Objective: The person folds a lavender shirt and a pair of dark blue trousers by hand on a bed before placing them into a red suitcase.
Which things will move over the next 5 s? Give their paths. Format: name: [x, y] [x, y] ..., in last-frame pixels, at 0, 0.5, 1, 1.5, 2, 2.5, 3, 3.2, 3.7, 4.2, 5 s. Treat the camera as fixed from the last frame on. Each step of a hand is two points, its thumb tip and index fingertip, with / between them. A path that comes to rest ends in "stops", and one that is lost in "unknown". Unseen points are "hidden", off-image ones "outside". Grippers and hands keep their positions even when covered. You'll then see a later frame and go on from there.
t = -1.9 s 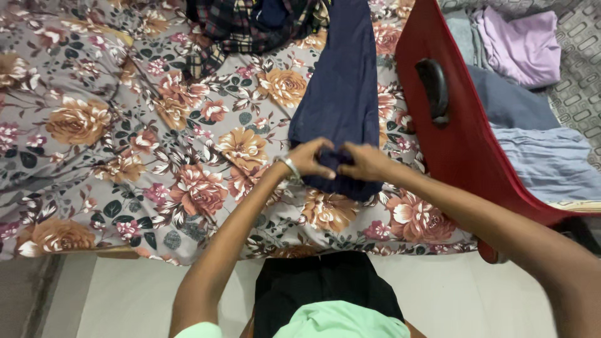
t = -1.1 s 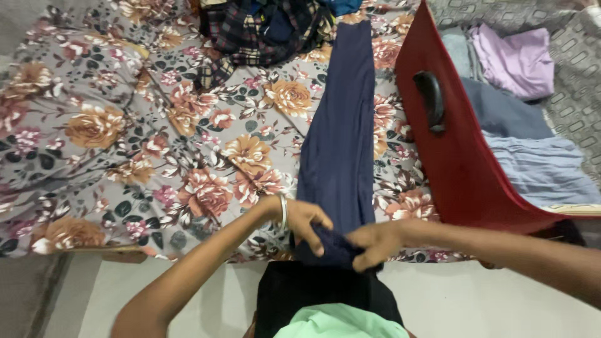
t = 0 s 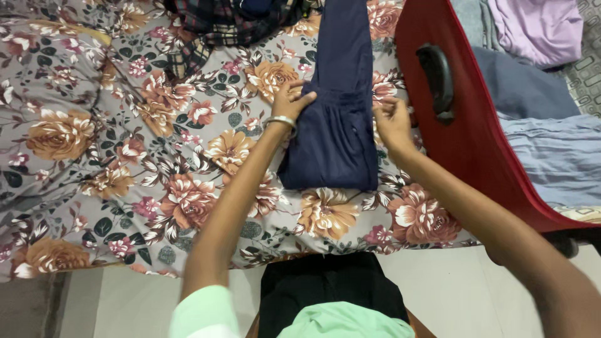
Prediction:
dark blue trousers: [333, 117] [335, 113] [341, 112] [345, 104] [345, 100] [346, 98] [345, 97] [341, 100] [335, 107] [346, 142] [344, 127]
left hand: [315, 95]/[306, 82] [313, 107]/[305, 88] [317, 107]/[312, 99] [327, 111]/[329, 97] [347, 123]/[338, 93] [347, 123]/[335, 94] [345, 130]/[345, 98] [363, 184]/[361, 152] [341, 174]/[348, 162] [353, 220]/[344, 210] [370, 89]/[366, 82]
right hand: [373, 105]/[383, 98] [355, 106]/[365, 103] [368, 100]/[373, 101] [368, 100]/[369, 84] [353, 118]/[359, 94] [354, 119]/[359, 95] [354, 119]/[359, 94] [353, 119]/[358, 94] [348, 129]/[353, 102] [343, 176]/[346, 165] [386, 122]/[372, 124]

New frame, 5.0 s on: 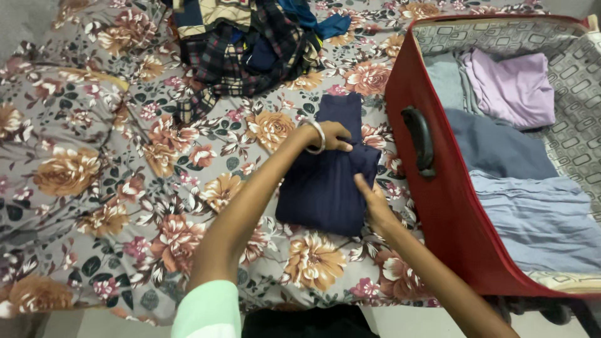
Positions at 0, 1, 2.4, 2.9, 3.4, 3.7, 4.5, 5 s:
dark blue trousers: [329, 178] [326, 167] [338, 180] [324, 197] [330, 213] [333, 201] [330, 200] [329, 190]
left hand: [352, 145]/[350, 138] [345, 189]/[333, 166] [341, 167]/[340, 152] [329, 223]/[329, 218] [335, 247]/[338, 239] [330, 235]/[332, 225] [339, 169]/[337, 151] [311, 160]/[306, 151]
right hand: [366, 176]/[356, 176] [334, 150]/[346, 133] [341, 105]/[336, 87] [322, 162]/[298, 150] [321, 198]/[318, 187] [331, 193]/[318, 187] [361, 146]/[349, 156] [360, 177]/[361, 151]

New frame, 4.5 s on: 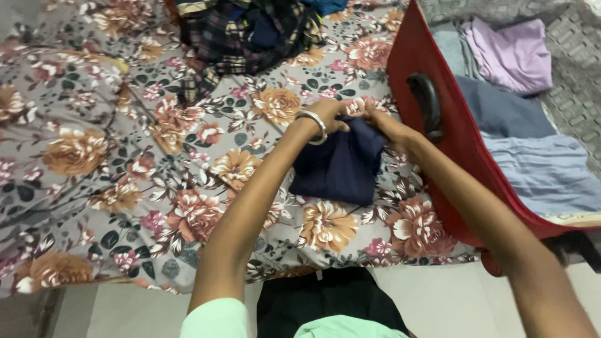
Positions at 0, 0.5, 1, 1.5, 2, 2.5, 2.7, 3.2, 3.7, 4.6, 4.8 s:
dark blue trousers: [340, 163] [338, 155] [335, 159] [335, 158] [335, 157] [339, 156] [340, 162] [347, 167] [349, 176] [570, 114] outside
left hand: [348, 131]/[345, 114] [318, 126]/[312, 119] [348, 156]/[336, 128] [350, 157]/[325, 126] [332, 155]/[304, 136] [329, 145]/[300, 140] [327, 150]/[318, 151] [324, 158]/[328, 149] [337, 161]/[337, 155] [544, 85]/[527, 93] [598, 79]/[573, 87]
right hand: [369, 107]/[356, 120] [368, 140]/[367, 114] [346, 143]/[345, 124] [348, 150]/[349, 130] [347, 151]/[349, 129] [347, 152]/[375, 127] [350, 155]/[375, 133] [366, 158]/[373, 141] [364, 161]/[373, 141] outside outside

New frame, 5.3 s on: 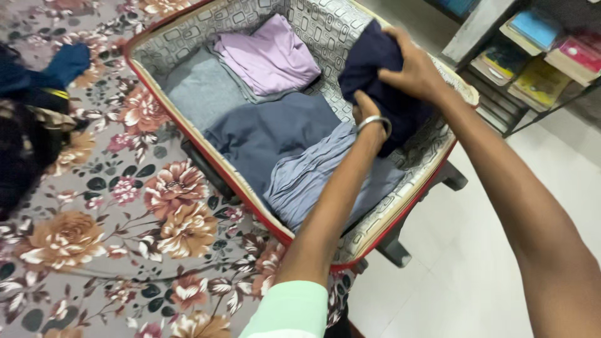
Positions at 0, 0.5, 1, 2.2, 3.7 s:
dark blue trousers: [387, 86] [380, 117] [381, 120] [374, 130] [363, 128]
left hand: [357, 90]/[363, 100] [366, 125]/[377, 129] [375, 122]/[363, 128] [372, 110]/[366, 105] [354, 102]/[350, 103]
right hand: [382, 76]/[388, 32] [375, 112]/[377, 73] [386, 105]/[385, 100] [382, 127]/[385, 129] [371, 130]/[372, 129]

